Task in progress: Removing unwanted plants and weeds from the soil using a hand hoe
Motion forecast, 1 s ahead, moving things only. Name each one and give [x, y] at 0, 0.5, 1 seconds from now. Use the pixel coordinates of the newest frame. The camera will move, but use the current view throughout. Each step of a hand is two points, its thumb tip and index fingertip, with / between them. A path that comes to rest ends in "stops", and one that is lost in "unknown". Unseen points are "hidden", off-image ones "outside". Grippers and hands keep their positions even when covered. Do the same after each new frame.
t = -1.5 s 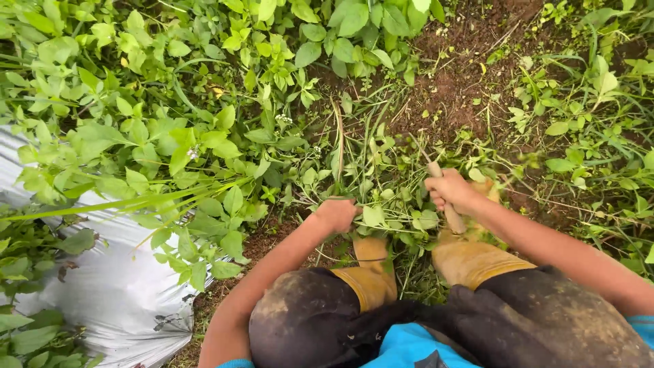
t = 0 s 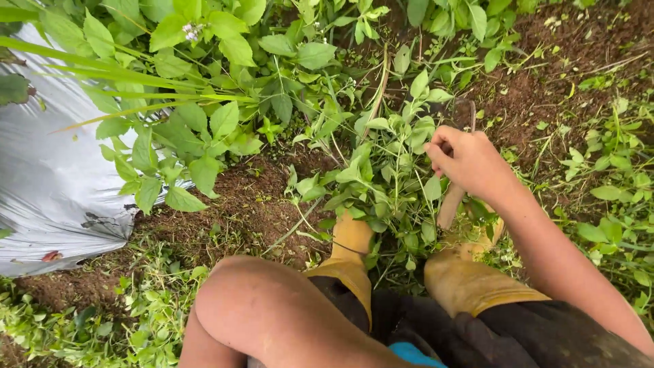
right hand: [431, 155]/[435, 169] [425, 157]/[427, 168] [421, 160]/[421, 173]

